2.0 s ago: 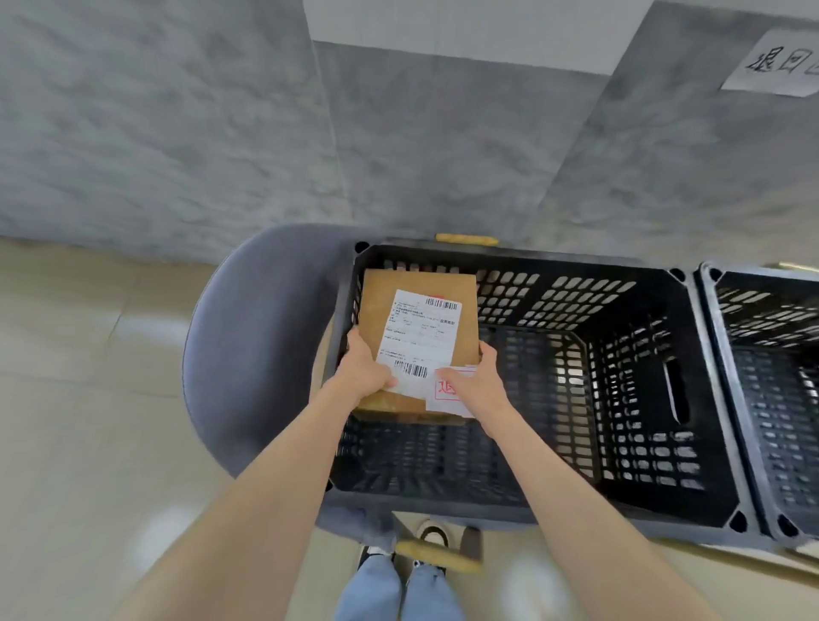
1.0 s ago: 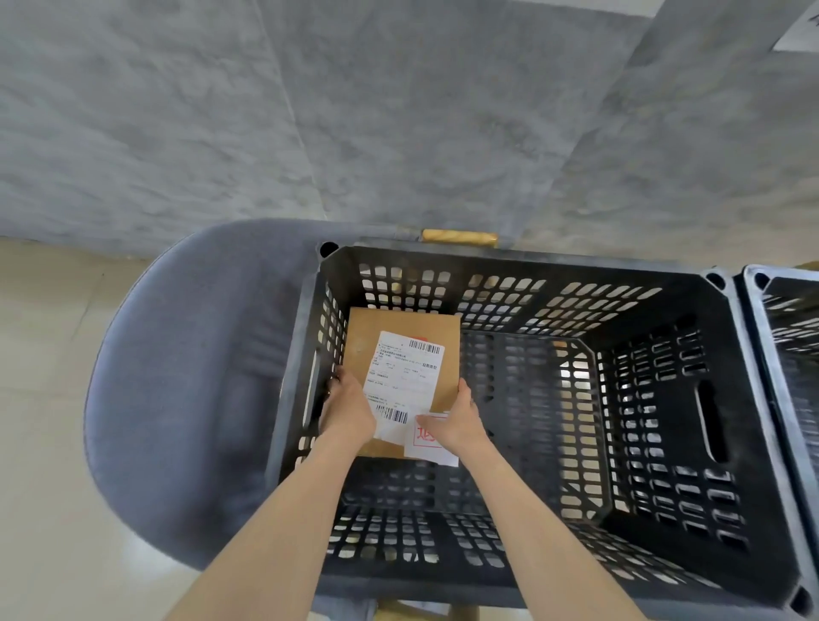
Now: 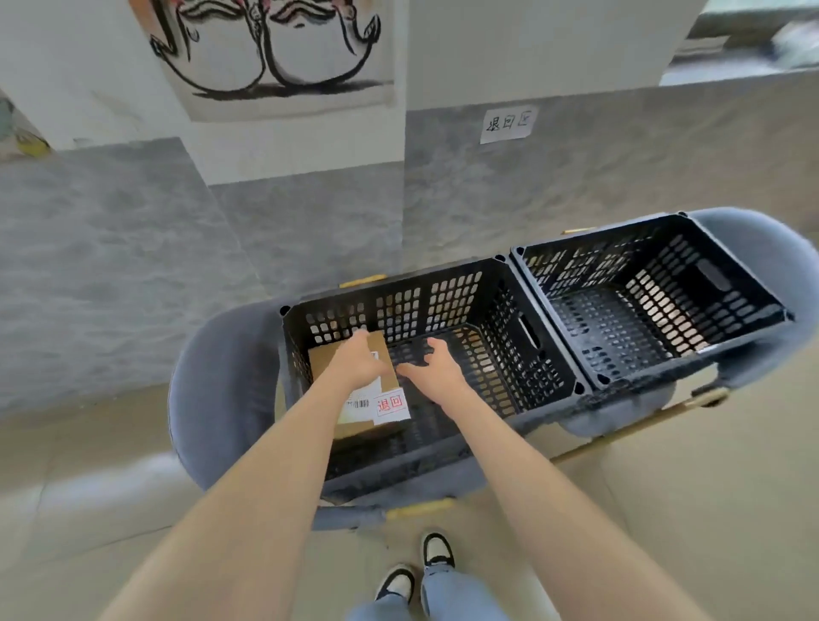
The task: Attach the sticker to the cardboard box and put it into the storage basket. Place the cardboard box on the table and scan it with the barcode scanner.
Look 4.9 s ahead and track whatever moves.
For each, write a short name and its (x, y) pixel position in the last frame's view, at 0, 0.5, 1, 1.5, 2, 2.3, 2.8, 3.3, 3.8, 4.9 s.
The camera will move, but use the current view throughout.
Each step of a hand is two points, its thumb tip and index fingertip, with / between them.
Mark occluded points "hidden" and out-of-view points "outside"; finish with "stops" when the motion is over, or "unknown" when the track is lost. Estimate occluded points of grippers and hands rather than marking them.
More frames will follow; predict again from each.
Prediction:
left hand: (388, 367)/(366, 328) (541, 414)/(533, 364) outside unknown
right hand: (397, 362)/(431, 336) (567, 430)/(613, 421) outside unknown

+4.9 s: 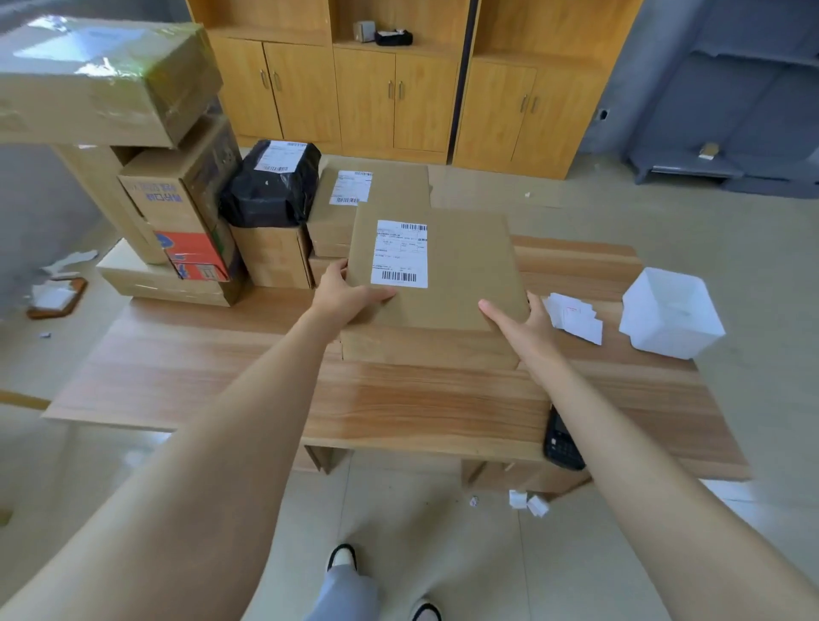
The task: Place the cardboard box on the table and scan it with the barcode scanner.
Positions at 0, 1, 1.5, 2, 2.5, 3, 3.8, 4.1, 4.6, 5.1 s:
square cardboard box with shipping label: (433, 279) (423, 341) (425, 339) (443, 327) stops
black handheld barcode scanner: (562, 442) (562, 442) (562, 442) (569, 418) (569, 421) (567, 408) (473, 342) (439, 356) (418, 360) (415, 354)
left hand: (393, 288)/(351, 260) (392, 369)/(365, 329) (390, 372)/(365, 336) (402, 366)/(376, 339) (404, 361)/(381, 339) (406, 361)/(379, 337) (394, 361)/(357, 334) (392, 366)/(355, 335) (387, 361)/(357, 335) (383, 358)/(357, 334)
right hand: (480, 301)/(513, 289) (459, 361)/(493, 352) (466, 363)/(498, 353) (547, 420)/(590, 412) (536, 433)/(591, 430) (537, 410)/(565, 416) (459, 351)/(457, 348) (424, 366)/(420, 361) (405, 365)/(409, 363) (402, 359)/(408, 358)

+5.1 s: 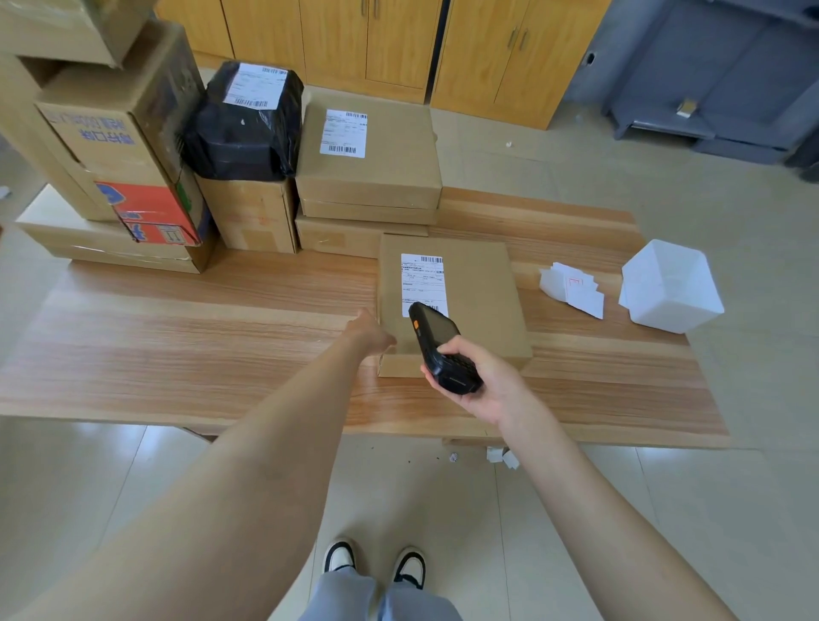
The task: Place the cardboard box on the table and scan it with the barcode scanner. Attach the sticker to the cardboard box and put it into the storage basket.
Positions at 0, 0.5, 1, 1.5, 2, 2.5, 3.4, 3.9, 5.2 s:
black handheld barcode scanner: (443, 347) (441, 348) (471, 333) (578, 367) (621, 380) (614, 388) (611, 396) stops
white sticker backing sheet: (585, 300) (585, 300) (585, 300) (585, 300) (585, 300) (585, 300) (585, 300) (581, 300) (596, 247)
left hand: (391, 341)/(359, 311) (391, 335)/(356, 304) (385, 325)/(350, 294) (411, 318)/(382, 287) (457, 289)/(434, 268) (514, 285)/(487, 259) (546, 274)/(528, 250) (545, 278)/(529, 258) (600, 251)/(584, 224)
right hand: (430, 354)/(434, 351) (428, 360)/(433, 341) (449, 323)/(459, 332) (552, 360)/(585, 360) (597, 384)/(629, 371) (591, 406)/(622, 378) (591, 306)/(601, 305) (578, 311)/(602, 297) (599, 237)/(607, 253)

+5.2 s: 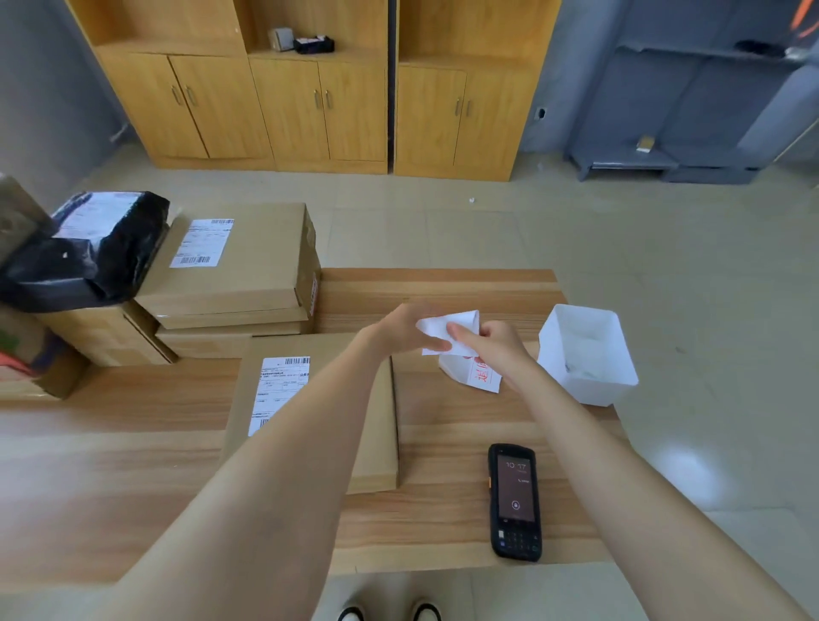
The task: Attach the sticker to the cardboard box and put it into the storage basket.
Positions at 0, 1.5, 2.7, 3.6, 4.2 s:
white sticker: (450, 333) (398, 328) (403, 360) (419, 353) (423, 372)
white sticker backing sheet: (452, 335) (414, 361) (441, 367) (443, 360) (444, 383)
left hand: (448, 343)/(440, 310) (400, 330)/(400, 326) (411, 331)/(409, 317) (409, 328)/(403, 318) (435, 322)/(432, 344)
right hand: (447, 326)/(463, 342) (423, 346)/(425, 335) (433, 338)/(436, 345) (449, 344)/(451, 340) (441, 360)/(455, 354)

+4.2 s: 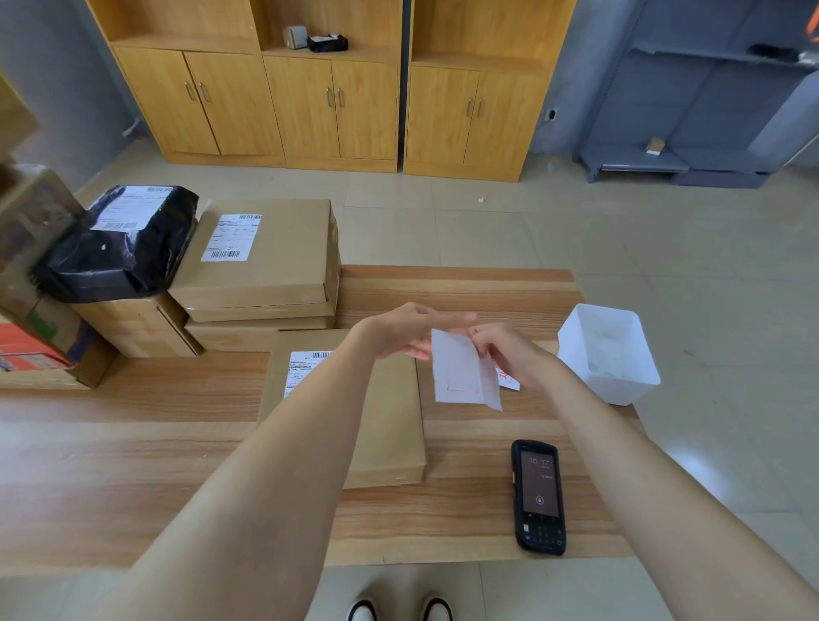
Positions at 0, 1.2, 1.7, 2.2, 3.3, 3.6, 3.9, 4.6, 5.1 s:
white sticker: (458, 368) (442, 357) (443, 354) (452, 321) (463, 298) (459, 296) (455, 302) (464, 317) (467, 311)
white sticker backing sheet: (479, 378) (445, 360) (446, 358) (449, 351) (475, 330) (483, 334) (493, 346) (520, 390) (525, 385)
left hand: (472, 318)/(467, 340) (461, 329)/(450, 329) (455, 324)/(448, 330) (451, 311)/(450, 317) (441, 292)/(439, 296) (434, 288)/(434, 293) (431, 295)/(431, 299) (442, 316)/(442, 320) (454, 324)/(448, 320)
right hand: (476, 355)/(488, 351) (455, 335)/(449, 327) (458, 336)/(452, 329) (471, 334)/(465, 332) (497, 331)/(494, 329) (508, 334)/(503, 334) (520, 348)/(515, 349) (542, 379)/(537, 379) (467, 315)/(462, 327)

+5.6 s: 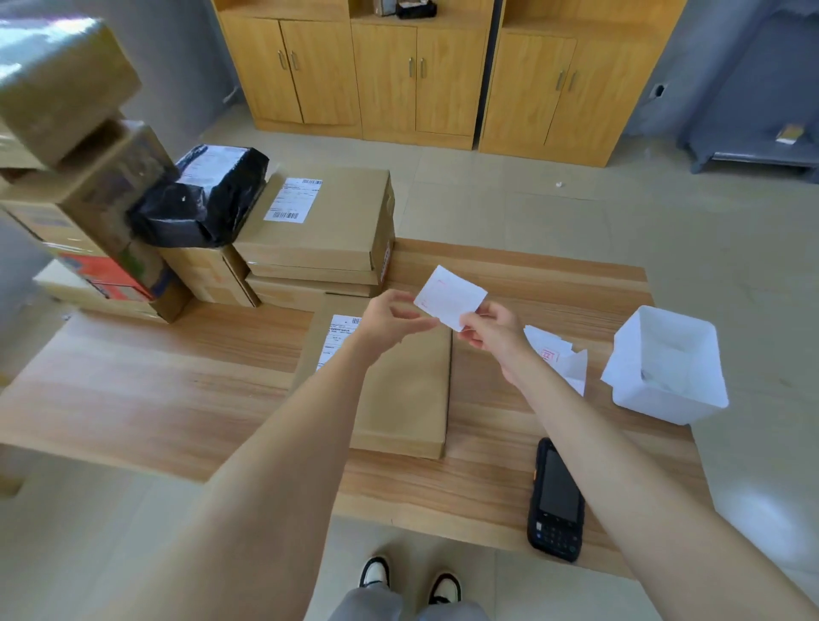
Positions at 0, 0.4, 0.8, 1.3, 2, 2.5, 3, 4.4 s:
square cardboard box with shipping label: (380, 378) (380, 378) (380, 378) (380, 378) (380, 378) (380, 378) (374, 370) (197, 435)
white sticker: (450, 297) (404, 339) (389, 385) (389, 395) (389, 394) (389, 394) (389, 396) (232, 451)
left hand: (438, 320)/(418, 302) (380, 344)/(375, 353) (368, 384)/(359, 396) (367, 396)/(356, 402) (373, 409)/(378, 371) (356, 400)/(361, 370) (323, 371)/(289, 360) (130, 501)/(111, 500)
right hand: (464, 321)/(464, 313) (421, 352)/(424, 348) (406, 391)/(411, 382) (407, 397)/(423, 384) (370, 410)/(386, 379) (402, 402)/(426, 374) (407, 377)/(456, 359) (235, 430)/(287, 359)

